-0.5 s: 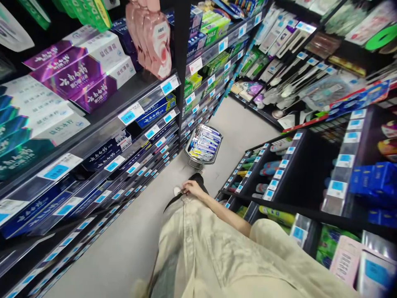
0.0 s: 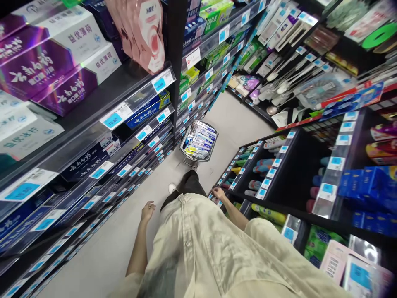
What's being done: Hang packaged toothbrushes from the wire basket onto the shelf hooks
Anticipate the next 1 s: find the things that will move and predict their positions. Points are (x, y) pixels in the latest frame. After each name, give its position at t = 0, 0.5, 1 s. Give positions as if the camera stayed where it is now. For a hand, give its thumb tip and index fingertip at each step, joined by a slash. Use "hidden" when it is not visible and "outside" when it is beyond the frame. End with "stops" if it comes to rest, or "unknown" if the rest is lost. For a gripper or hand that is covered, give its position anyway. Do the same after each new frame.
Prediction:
left hand: (153, 206)/(154, 203) (169, 196)/(172, 197) (184, 156)/(185, 156)

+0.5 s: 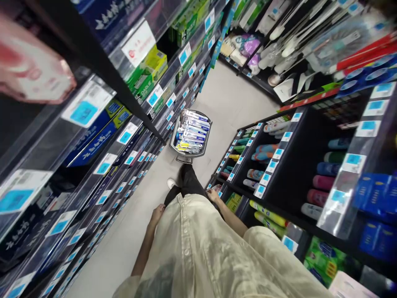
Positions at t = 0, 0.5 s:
left hand: (162, 209)/(166, 207) (173, 162)/(174, 161)

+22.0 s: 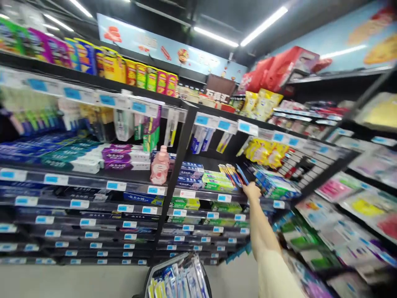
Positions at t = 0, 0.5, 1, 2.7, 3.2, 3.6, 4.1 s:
gold multipack of red and blue toothbrushes: (243, 175) (259, 177) (193, 236) (51, 201) (39, 193) (5, 158) (14, 118)
right hand: (244, 186)/(251, 186) (253, 182)/(257, 184) (189, 262)/(191, 261) unknown

